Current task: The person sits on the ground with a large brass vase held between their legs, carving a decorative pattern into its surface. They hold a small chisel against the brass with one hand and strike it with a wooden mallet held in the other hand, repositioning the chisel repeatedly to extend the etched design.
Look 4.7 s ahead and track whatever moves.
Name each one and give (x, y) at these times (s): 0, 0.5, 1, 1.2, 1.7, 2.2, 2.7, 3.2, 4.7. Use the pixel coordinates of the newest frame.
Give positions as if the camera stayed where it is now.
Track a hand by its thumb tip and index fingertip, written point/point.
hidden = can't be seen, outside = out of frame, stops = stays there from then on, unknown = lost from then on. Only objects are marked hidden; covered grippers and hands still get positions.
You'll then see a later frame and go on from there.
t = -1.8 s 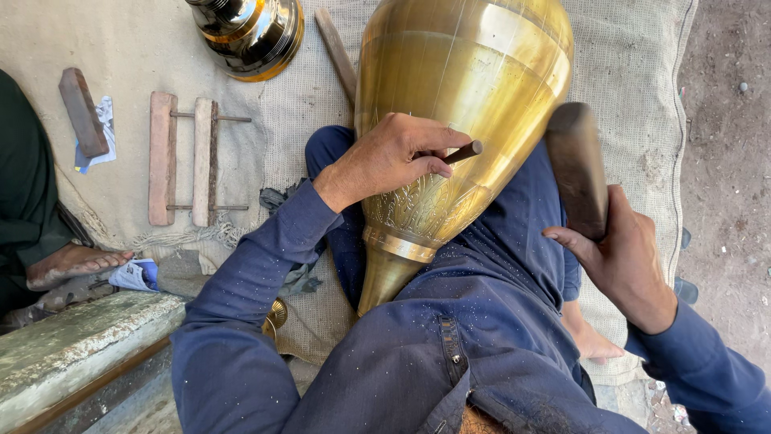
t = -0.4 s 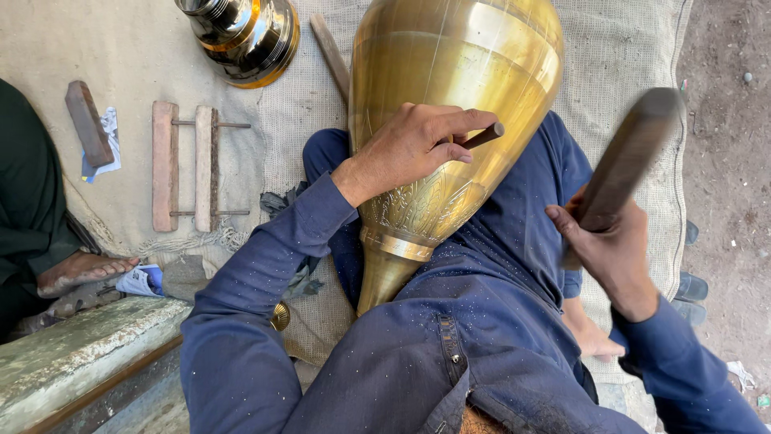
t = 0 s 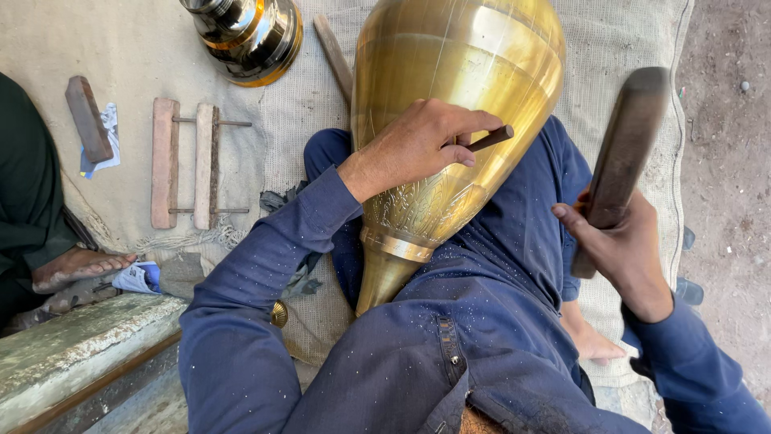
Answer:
small metal chisel: (484, 142) (481, 143) (477, 147) (475, 150) (473, 150) (470, 153) (470, 155) (465, 157) (460, 164)
dark wooden mallet stick: (619, 169) (571, 166) (601, 173) (571, 177) (598, 178) (581, 178) (551, 188) (585, 184) (572, 190)
left hand: (475, 164)/(501, 125) (470, 164)/(496, 125) (472, 167)/(498, 128) (465, 172)/(491, 135) (467, 174)/(494, 135) (463, 172)/(489, 136) (458, 176)/(483, 139) (459, 179)/(485, 141) (452, 185)/(475, 148)
right hand: (557, 209)/(583, 197) (553, 230)/(601, 221) (553, 228)/(581, 206) (546, 237)/(587, 215) (552, 237)/(583, 201) (554, 237)/(598, 218) (543, 249)/(582, 220) (545, 243)/(581, 215) (544, 247)/(584, 214)

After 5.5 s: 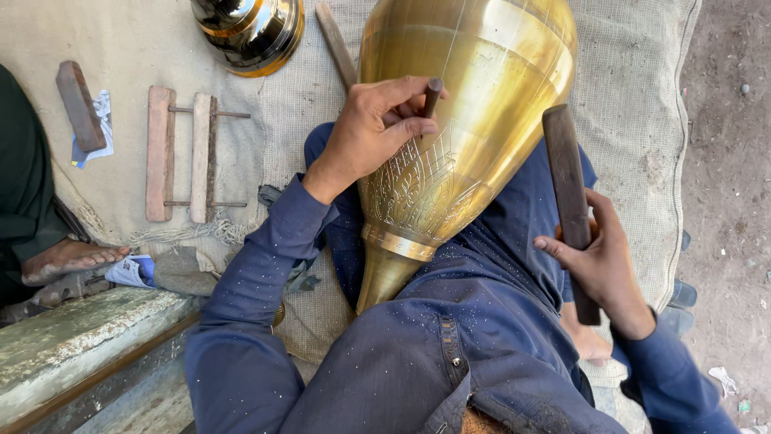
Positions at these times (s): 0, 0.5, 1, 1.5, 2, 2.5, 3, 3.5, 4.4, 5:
small metal chisel: (429, 107) (484, 112) (485, 113) (484, 116) (482, 118) (479, 121) (477, 124) (475, 126) (469, 132) (465, 135)
dark wooden mallet stick: (571, 207) (579, 162) (627, 139) (582, 145) (619, 141) (585, 148) (571, 158) (606, 150) (570, 161) (571, 162)
left hand: (437, 128)/(446, 88) (476, 132)/(500, 87) (476, 137)/(504, 91) (475, 139)/(502, 96) (473, 141)/(500, 96) (472, 145)/(497, 101) (468, 146)/(492, 103) (465, 147)/(490, 105) (462, 153)/(487, 110) (458, 158)/(480, 118)
right hand: (535, 243)/(572, 192) (554, 208)/(597, 153) (582, 185)/(642, 119) (577, 203)/(610, 138) (587, 201)/(639, 134) (572, 212)/(611, 146) (567, 217)/(595, 151) (573, 209)/(629, 138) (561, 223)/(597, 154) (558, 226)/(604, 161)

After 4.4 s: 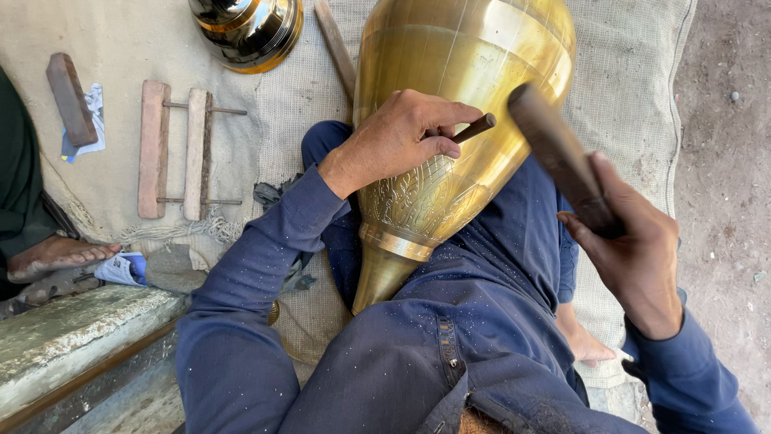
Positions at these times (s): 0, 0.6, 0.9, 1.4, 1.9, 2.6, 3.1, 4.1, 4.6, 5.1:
small metal chisel: (467, 133) (463, 136) (462, 137) (458, 139) (453, 143) (395, 172) (394, 177) (442, 160) (453, 176) (447, 163)
dark wooden mallet stick: (566, 164) (568, 165) (578, 166) (575, 169) (624, 163) (566, 169) (536, 154) (570, 192) (574, 218) (553, 187)
left hand: (460, 154)/(485, 112) (455, 158)/(478, 119) (454, 162)/(475, 122) (454, 162)/(473, 122) (447, 166)/(465, 129) (413, 175)/(384, 149) (414, 170)/(388, 148) (442, 182)/(449, 145) (448, 188)/(476, 160) (445, 181)/(457, 143)
right hand: (557, 225)/(594, 157) (554, 228)/(600, 163) (562, 223)/(597, 160) (553, 229)/(607, 163) (562, 219)/(589, 190) (547, 187)/(538, 134) (531, 167)/(447, 135) (560, 229)/(570, 159) (542, 246)/(600, 199) (555, 238)/(576, 170)

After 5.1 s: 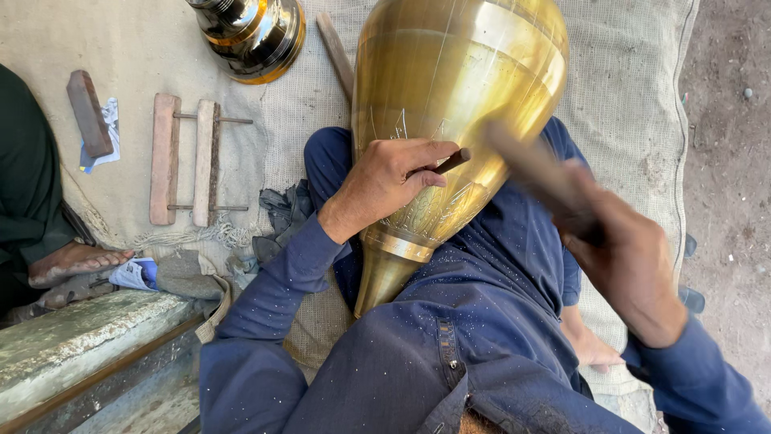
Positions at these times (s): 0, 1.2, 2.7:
small metal chisel: (447, 165) (417, 151) (413, 129)
dark wooden mallet stick: (554, 187) (546, 136) (582, 174)
left hand: (445, 183)/(456, 146) (428, 161)/(413, 131) (427, 151)/(419, 116)
right hand: (558, 238)/(576, 170) (552, 177)/(519, 118) (570, 199)/(580, 141)

